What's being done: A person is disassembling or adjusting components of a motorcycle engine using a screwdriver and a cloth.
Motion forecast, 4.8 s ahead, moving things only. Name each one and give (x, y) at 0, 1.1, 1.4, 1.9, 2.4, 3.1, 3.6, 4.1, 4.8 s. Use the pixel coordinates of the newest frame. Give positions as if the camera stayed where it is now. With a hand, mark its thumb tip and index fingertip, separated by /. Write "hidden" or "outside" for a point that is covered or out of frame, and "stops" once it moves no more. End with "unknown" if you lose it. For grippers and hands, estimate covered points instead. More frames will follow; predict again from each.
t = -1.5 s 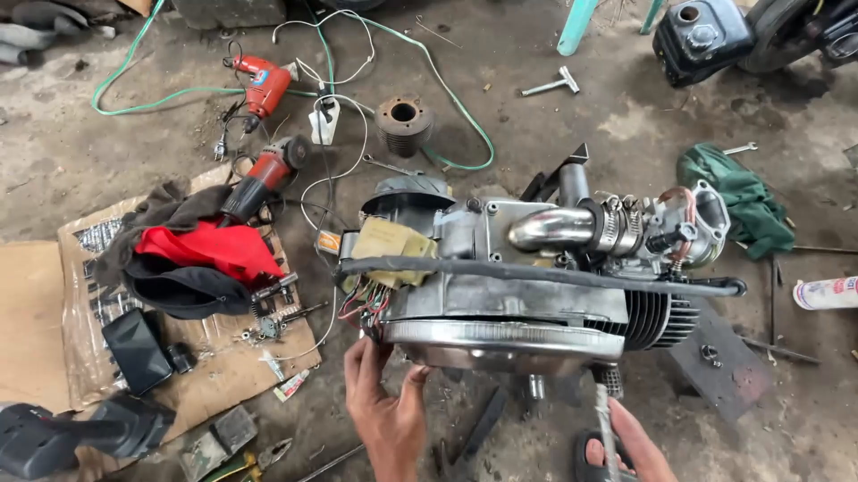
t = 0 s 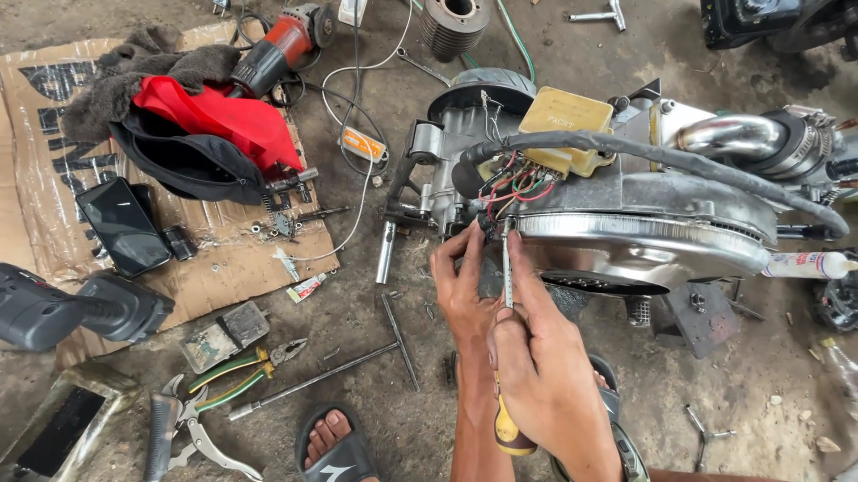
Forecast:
left hand: (514, 262)/(483, 227) (531, 265)/(483, 221) (513, 277)/(487, 224) (515, 274)/(487, 229) (516, 302)/(484, 229) (540, 274)/(486, 232) stops
right hand: (509, 331)/(507, 244) (511, 301)/(498, 309) (523, 297)/(495, 302) (521, 300)/(482, 294) (523, 302)/(494, 306) (507, 343)/(492, 319) (513, 352)/(496, 322) (514, 362)/(487, 347) (536, 363)/(493, 359)

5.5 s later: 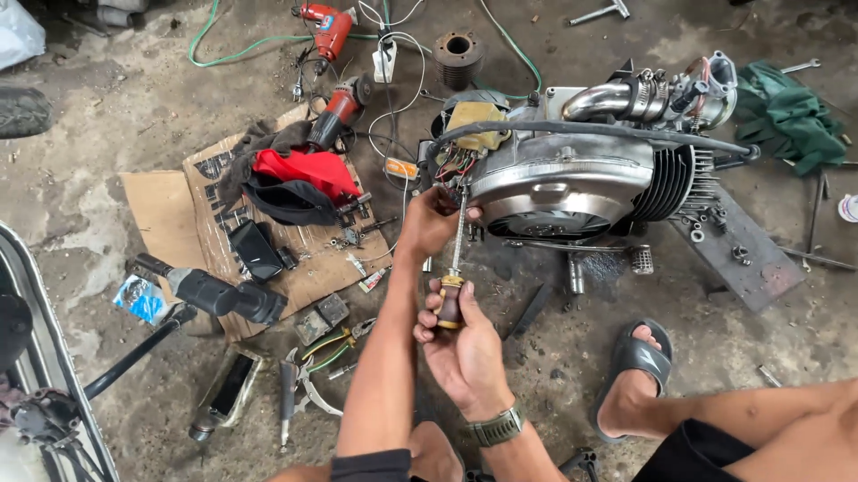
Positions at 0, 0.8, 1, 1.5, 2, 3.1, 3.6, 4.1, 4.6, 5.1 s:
yellow and brown screwdriver: (454, 272) (460, 272) (454, 271) (453, 268) (454, 266) (454, 249) (456, 265) stops
left hand: (477, 213)/(457, 209) (471, 216)/(458, 205) (472, 215)/(455, 209) (475, 214)/(452, 208) (478, 217)/(455, 211) (470, 216)/(454, 213) (474, 211)/(453, 208) (476, 214)/(454, 209) (474, 217)/(463, 204) (479, 213)/(460, 184)
right hand: (471, 284)/(436, 285) (462, 288)/(459, 294) (469, 283)/(437, 281) (438, 276)/(456, 276) (440, 283)/(453, 278) (440, 288)/(452, 253) (443, 283)/(459, 267) (474, 275)/(455, 255) (451, 279)/(451, 259) (450, 279)/(453, 266)

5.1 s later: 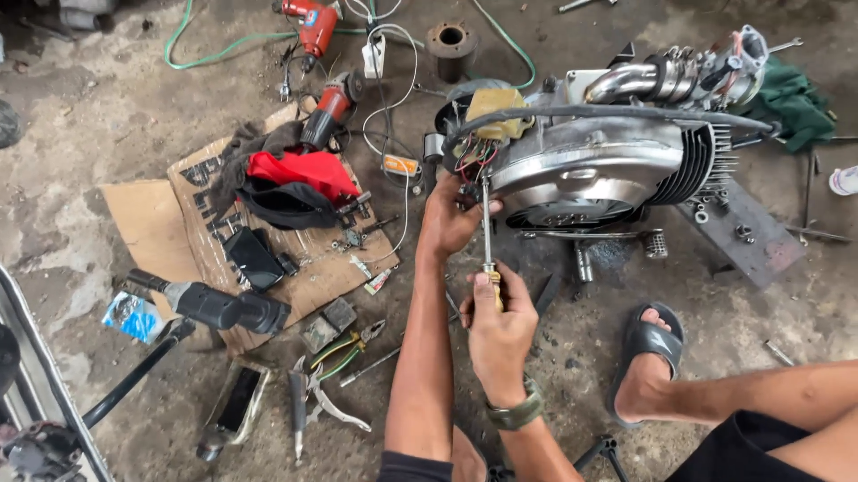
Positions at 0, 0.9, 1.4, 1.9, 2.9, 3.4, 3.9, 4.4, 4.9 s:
left hand: (502, 203)/(478, 174) (502, 204)/(482, 174) (501, 206)/(480, 184) (495, 199)/(475, 180) (502, 204)/(481, 184) (505, 204)/(485, 185) (502, 209)/(481, 186) (500, 204)/(476, 191) (508, 208)/(482, 205)
right hand: (485, 279)/(485, 265) (505, 269)/(478, 267) (483, 281)/(491, 265) (510, 266)/(483, 261) (482, 279)/(495, 256) (506, 267)/(483, 253) (481, 280)/(489, 251) (513, 268)/(482, 255) (490, 277)/(492, 254)

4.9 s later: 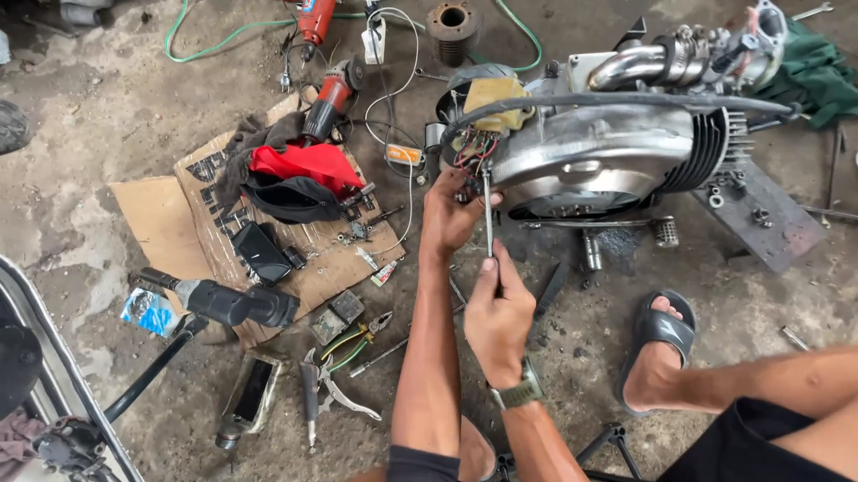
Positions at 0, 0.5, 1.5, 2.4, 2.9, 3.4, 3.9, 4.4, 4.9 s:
left hand: (509, 196)/(483, 193) (501, 193)/(478, 186) (497, 185)/(478, 176) (503, 191)/(484, 187) (508, 186)/(479, 187) (504, 189)/(482, 187) (507, 194)/(480, 191) (502, 187)/(483, 165) (497, 191)/(478, 165)
right hand: (491, 268)/(493, 244) (496, 271)/(497, 271) (507, 251)/(479, 237) (515, 253)/(499, 253) (493, 257)/(501, 228) (510, 249)/(490, 226) (491, 262)/(498, 234) (505, 245)/(482, 233) (480, 263)/(488, 239)

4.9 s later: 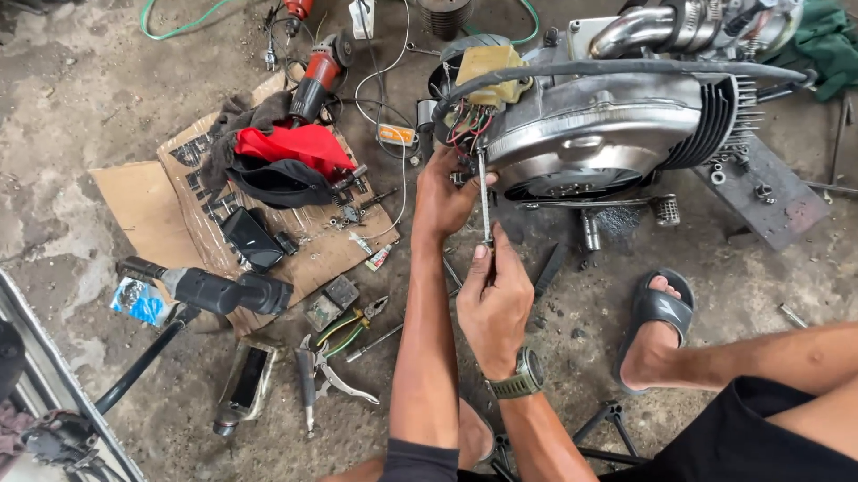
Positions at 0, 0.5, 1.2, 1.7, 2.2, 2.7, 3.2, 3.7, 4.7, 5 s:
right hand: (484, 250)/(491, 224) (511, 232)/(474, 225) (504, 243)/(474, 229) (484, 242)/(495, 231) (506, 235)/(483, 224) (486, 241)/(491, 214) (502, 226)/(477, 209) (491, 248)/(494, 223) (488, 239)/(494, 215) (505, 231)/(483, 218)

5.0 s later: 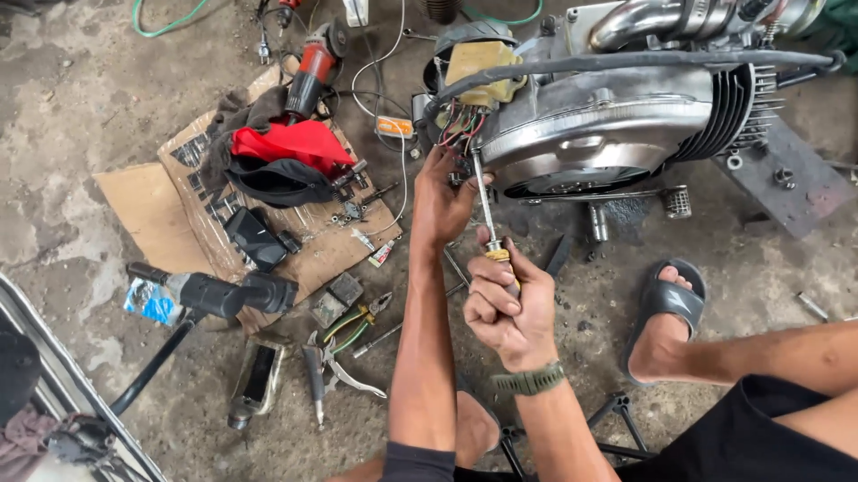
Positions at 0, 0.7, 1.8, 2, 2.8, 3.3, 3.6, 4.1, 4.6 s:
yellow and brown screwdriver: (492, 237) (483, 241) (551, 262) (567, 275) (545, 274) (548, 262) stops
small worn gray-green flat box: (337, 299) (337, 299) (337, 299) (337, 299) (337, 299) (337, 299) (337, 299) (339, 262) (300, 278)
left hand: (497, 176)/(474, 150) (501, 175)/(477, 165) (428, 157)/(421, 140) (264, 140)/(261, 126) (350, 272)/(346, 258) (367, 292)/(362, 284) (388, 299)/(383, 294) (329, 289)/(308, 257) (315, 296)/(275, 285)
right hand: (510, 240)/(487, 229) (499, 250)/(470, 244) (559, 279)/(546, 261) (572, 289)/(560, 274) (551, 290)/(543, 275) (552, 275)/(544, 262) stops

